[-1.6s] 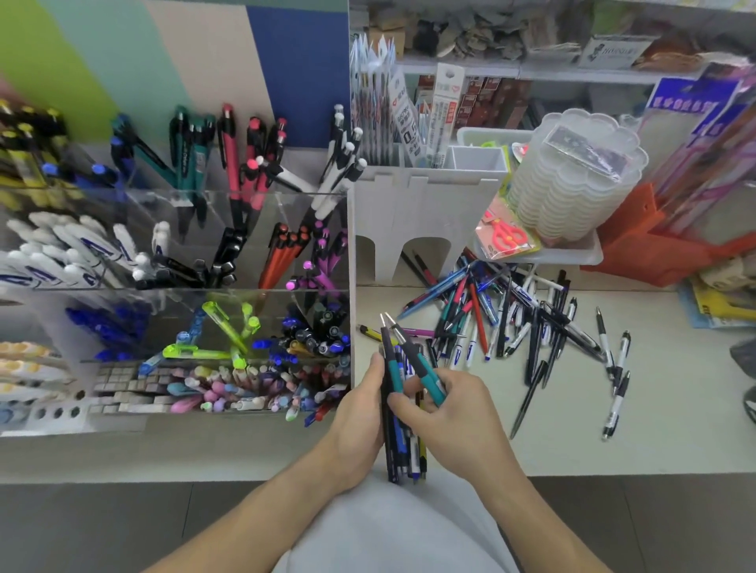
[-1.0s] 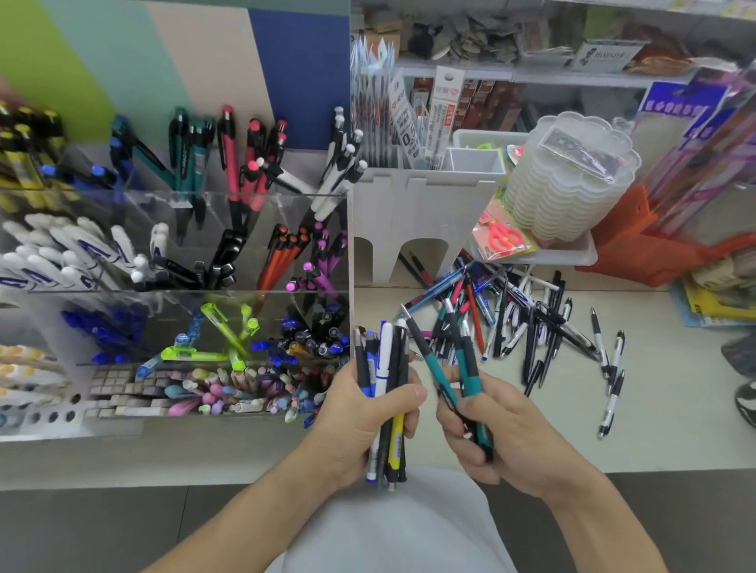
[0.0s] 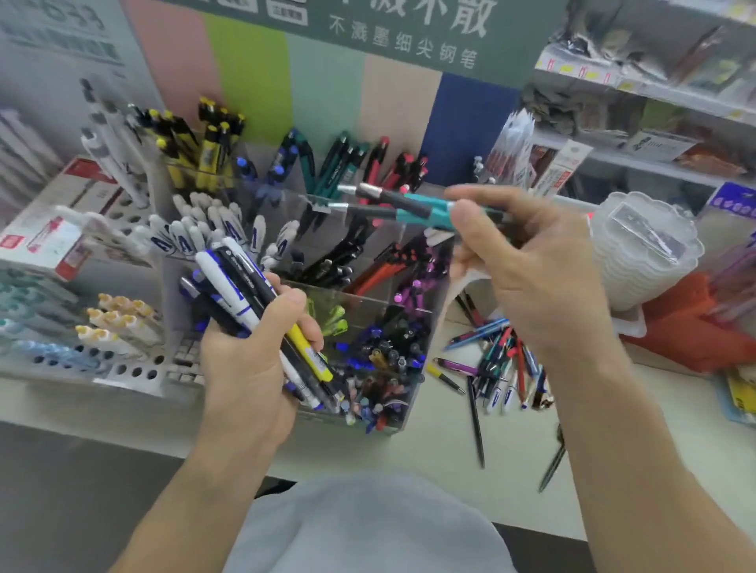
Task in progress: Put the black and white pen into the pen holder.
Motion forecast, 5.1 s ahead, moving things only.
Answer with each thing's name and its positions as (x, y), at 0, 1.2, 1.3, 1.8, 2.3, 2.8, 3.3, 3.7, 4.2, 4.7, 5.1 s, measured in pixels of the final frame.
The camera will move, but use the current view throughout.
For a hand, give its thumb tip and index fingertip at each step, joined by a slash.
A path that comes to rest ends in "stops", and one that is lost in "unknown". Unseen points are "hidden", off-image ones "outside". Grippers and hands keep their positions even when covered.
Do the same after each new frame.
bunch of assorted pens: (262, 325) (347, 395) (353, 408) (393, 453) (377, 456) (297, 429) (311, 418) (328, 390) (337, 394) (338, 394) (303, 370)
white pens with blue clips: (242, 301) (323, 378) (331, 391) (408, 430) (429, 371) (259, 206) hidden hidden hidden hidden hidden
yellow and black pen: (307, 351) (351, 412) (357, 425) (410, 460) (393, 469) (312, 447) (334, 435) (361, 383) (377, 396) (379, 396) (345, 368)
left hand: (306, 289)/(290, 287) (380, 355)/(399, 352) (390, 371)/(409, 373) (430, 396)/(442, 413) (399, 378)/(429, 407) (326, 380)/(343, 366) (326, 367)/(357, 370) (338, 350)/(363, 347) (352, 366)/(359, 347) (346, 361)/(355, 353) (314, 337)/(319, 331)
right hand: (456, 209)/(444, 202) (362, 238)/(355, 226) (383, 313)/(373, 295) (410, 374)/(399, 349) (466, 327)/(461, 322) (277, 174)/(282, 166) (320, 330)/(319, 307) (358, 421)/(370, 411) (362, 423)/(366, 422) (367, 421)/(377, 419) (480, 390)/(474, 387)

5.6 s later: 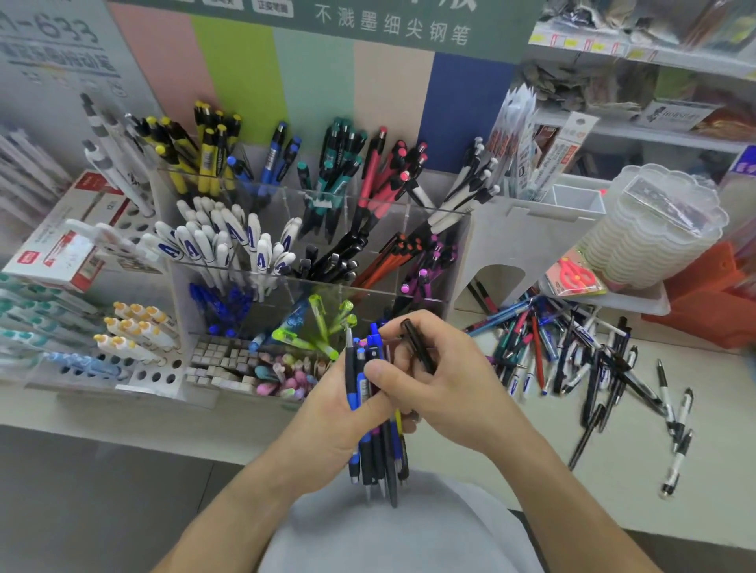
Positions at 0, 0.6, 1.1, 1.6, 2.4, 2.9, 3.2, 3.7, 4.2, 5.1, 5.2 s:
bunch of assorted pens: (374, 419) (369, 418) (355, 424) (380, 437) (328, 386) (289, 356) (274, 353) (257, 352) (280, 360) (345, 417) (351, 427)
slim black pens: (419, 348) (436, 362) (413, 350) (422, 332) (458, 382) (396, 355) (416, 164) (341, 227) (326, 247) hidden hidden
purple and black pens: hidden hidden hidden hidden hidden hidden hidden hidden (277, 326) (379, 376) (382, 389)
yellow and black pen: hidden hidden hidden hidden hidden hidden hidden hidden (297, 364) (346, 448) (360, 457)
translucent blue pen: hidden (381, 398) (356, 409) (385, 426) (329, 380) (294, 353) (280, 349) (263, 351) (267, 362) (336, 418) (349, 423)
left hand: (409, 380)/(405, 354) (421, 404)/(409, 371) (396, 396)/(405, 396) (423, 431)/(427, 420) (381, 374)/(362, 398) (340, 316)/(336, 320) (314, 314)/(312, 335) (293, 311)/(288, 338) (314, 335)/(320, 338) (394, 386)/(403, 393) (407, 397)/(411, 403)
right hand: (371, 365)/(378, 344) (449, 314)/(437, 302) (397, 337)/(396, 348) (379, 353)/(376, 366) (430, 399)/(430, 415) (373, 333)/(383, 356) (434, 123)/(397, 154) (321, 213)/(334, 221) (344, 247)/(356, 198) (376, 340)/(357, 325) (374, 352)/(362, 344)

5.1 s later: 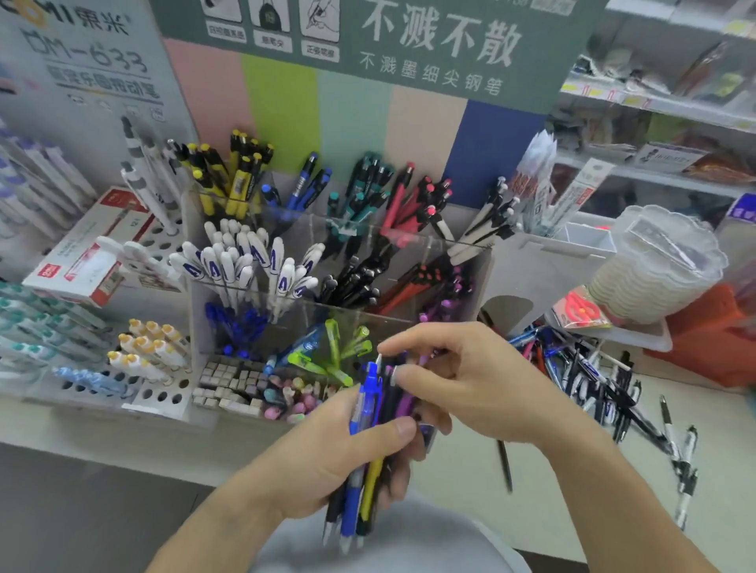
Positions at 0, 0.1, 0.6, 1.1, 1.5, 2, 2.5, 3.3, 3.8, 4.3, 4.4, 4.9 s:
bunch of assorted pens: (370, 449) (376, 459) (395, 468) (400, 461) (397, 458) (398, 452) (355, 391) (395, 309) (406, 312) (395, 323) (393, 327) (396, 357)
purple and black pens: (404, 408) (407, 421) (436, 426) (442, 423) (439, 436) (455, 428) (528, 288) (472, 290) (458, 287) hidden hidden hidden
yellow and black pen: (371, 482) (385, 491) (400, 494) (402, 487) (392, 496) (379, 492) hidden hidden hidden hidden hidden (404, 371)
translucent blue pen: (360, 449) (374, 455) (386, 464) (391, 458) (391, 455) (391, 446) (357, 396) (400, 312) (409, 313) (394, 328) (394, 332) (394, 361)
left hand: (419, 418)/(429, 426) (432, 429)/(438, 436) (444, 460)/(449, 460) (446, 454)/(449, 454) (443, 463)/(445, 464) (438, 459)/(440, 465) (396, 368)/(398, 356) (427, 315)/(419, 290) (444, 316)/(431, 312) (434, 310)/(428, 292) (432, 311)/(427, 300) (425, 315)/(437, 323)
right hand: (400, 370)/(381, 354) (398, 381)/(385, 373) (428, 393)/(409, 380) (430, 391)/(424, 394) (443, 416)/(436, 409) (455, 409)/(443, 396) (571, 274)/(565, 266) (495, 283)/(494, 282) (450, 295)/(460, 268) (454, 277)/(457, 275) (441, 278)/(447, 275) (434, 277)/(451, 281)

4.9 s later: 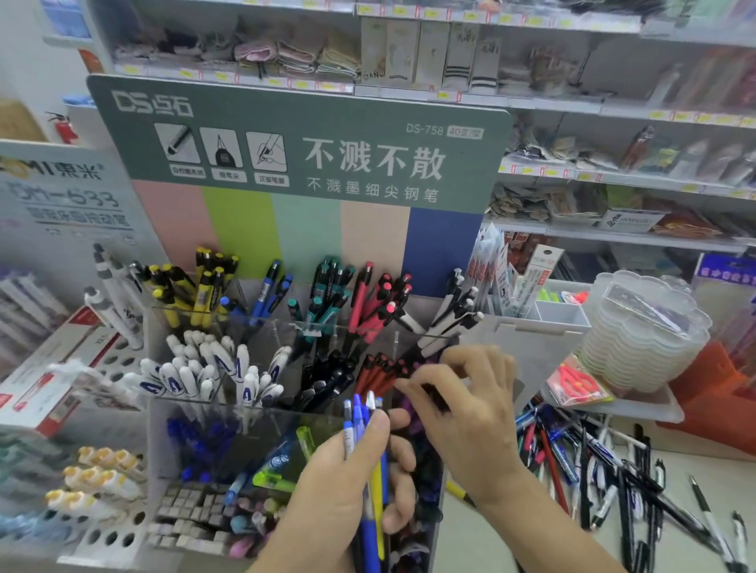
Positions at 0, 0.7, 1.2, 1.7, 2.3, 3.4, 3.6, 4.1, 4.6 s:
bunch of assorted pens: (366, 473) (393, 525) (393, 532) (356, 533) (244, 529) (241, 484) (258, 481) (216, 498) (151, 487)
pair of blue and black pens: hidden (435, 483) (416, 527) (427, 450) (341, 283) (251, 293) (251, 293) (251, 293) hidden
blue and black pen: hidden hidden hidden hidden hidden (253, 508) (271, 511) (267, 479) (257, 288)
yellow and black pen: (376, 490) (399, 544) hidden hidden (257, 528) (265, 463) (280, 474) (260, 459) (176, 468)
translucent blue pen: (364, 479) (382, 524) (367, 525) (354, 526) (233, 530) (230, 505) (247, 497) (204, 522) (136, 515)
left hand: (392, 421)/(412, 424) (457, 491)/(466, 490) (385, 458)/(425, 459) (409, 479)/(412, 518) (267, 443)/(304, 459) (248, 436)/(266, 401) (266, 431)/(272, 411) (209, 442)/(242, 447) (141, 429)/(168, 457)
right hand: (404, 373)/(423, 375) (443, 431)/(449, 416) (400, 455)/(381, 439) (459, 405)/(446, 401) (374, 268)/(383, 249) (293, 496)/(302, 514) (299, 515)/(283, 538) (310, 494)/(301, 491) (266, 264)/(268, 240)

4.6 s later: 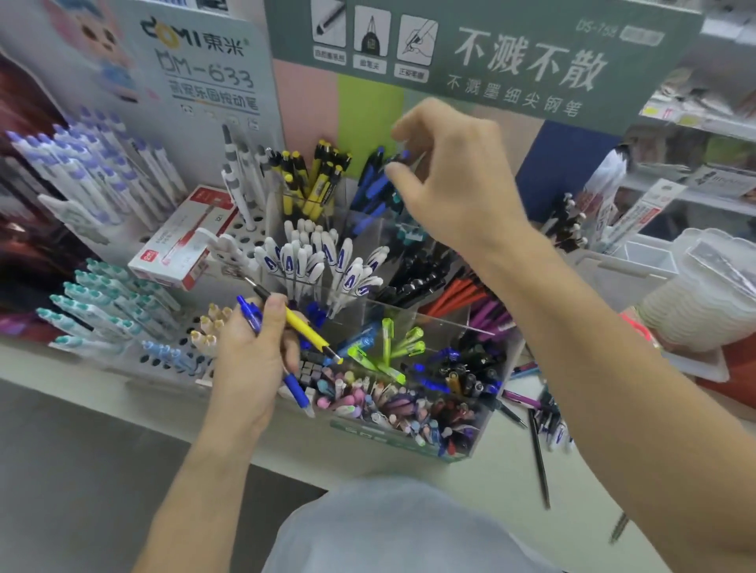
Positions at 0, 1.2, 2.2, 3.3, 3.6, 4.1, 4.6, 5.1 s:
yellow and black pen: (301, 327) (334, 149) (292, 173) hidden hidden hidden hidden hidden
translucent blue pen: (274, 354) (300, 280) (291, 305) (309, 313) hidden hidden hidden hidden
slim black pen: (539, 458) (539, 458) (539, 458) (539, 458) (539, 458) (532, 447) (647, 497) (643, 477)
yellow and black pen: (513, 407) (513, 407) (513, 407) (513, 407) (513, 407) (513, 407) (491, 385) (508, 382)
purple and black pen: (517, 400) (517, 400) (517, 400) (517, 400) (517, 400) (517, 400) (517, 400) (508, 446)
left hand: (274, 292)/(296, 317) (277, 249)/(286, 238) (286, 306)/(291, 290) (302, 321)/(300, 303) (324, 318)/(325, 301) (555, 457)/(558, 457) (519, 384)/(464, 386) (502, 394)/(495, 391)
right hand: (394, 162)/(398, 138) (364, 125)/(383, 110) (287, 181)/(301, 139) (419, 219)/(425, 188) (565, 350)/(569, 343) (527, 487)/(536, 484) (631, 526)/(643, 532) (637, 510)/(657, 519)

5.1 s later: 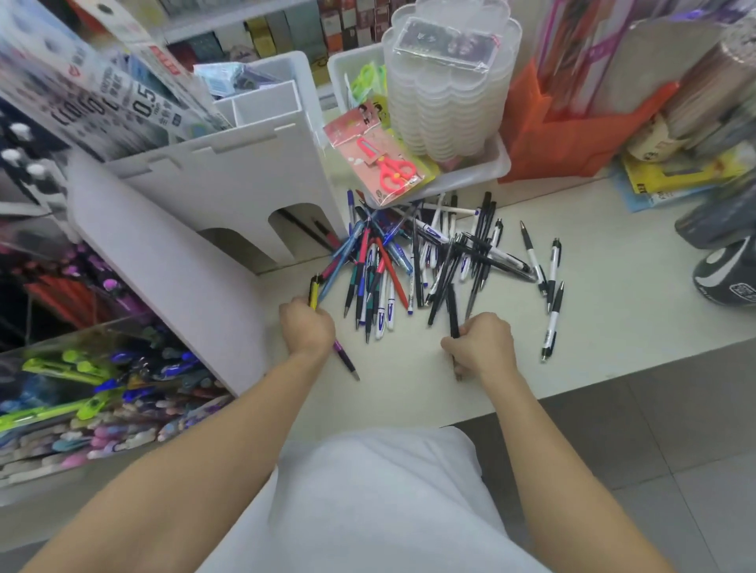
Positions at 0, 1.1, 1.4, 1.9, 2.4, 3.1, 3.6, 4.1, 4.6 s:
bunch of mostly black pens: hidden (364, 312) (365, 332) (357, 336) (319, 352) (381, 337) (387, 363) (380, 364) (379, 373)
red pen with black cap: (392, 274) (368, 309) (355, 313) (336, 304) (300, 310) (359, 313) (369, 340) (343, 333) (327, 323)
left hand: (314, 310)/(312, 309) (350, 312)/(353, 311) (374, 307)/(371, 325) (378, 317)/(374, 331) (341, 358)/(334, 355) (408, 381)/(408, 356) (418, 405)/(416, 375) (405, 393)/(402, 374) (409, 379)/(403, 364)
right hand: (455, 349)/(467, 350) (379, 314)/(393, 297) (378, 324)/(376, 329) (366, 335)/(365, 359) (360, 324)/(366, 356) (388, 277)/(401, 221) (366, 336)/(393, 268) (372, 305)/(384, 284) (378, 288)/(365, 316)

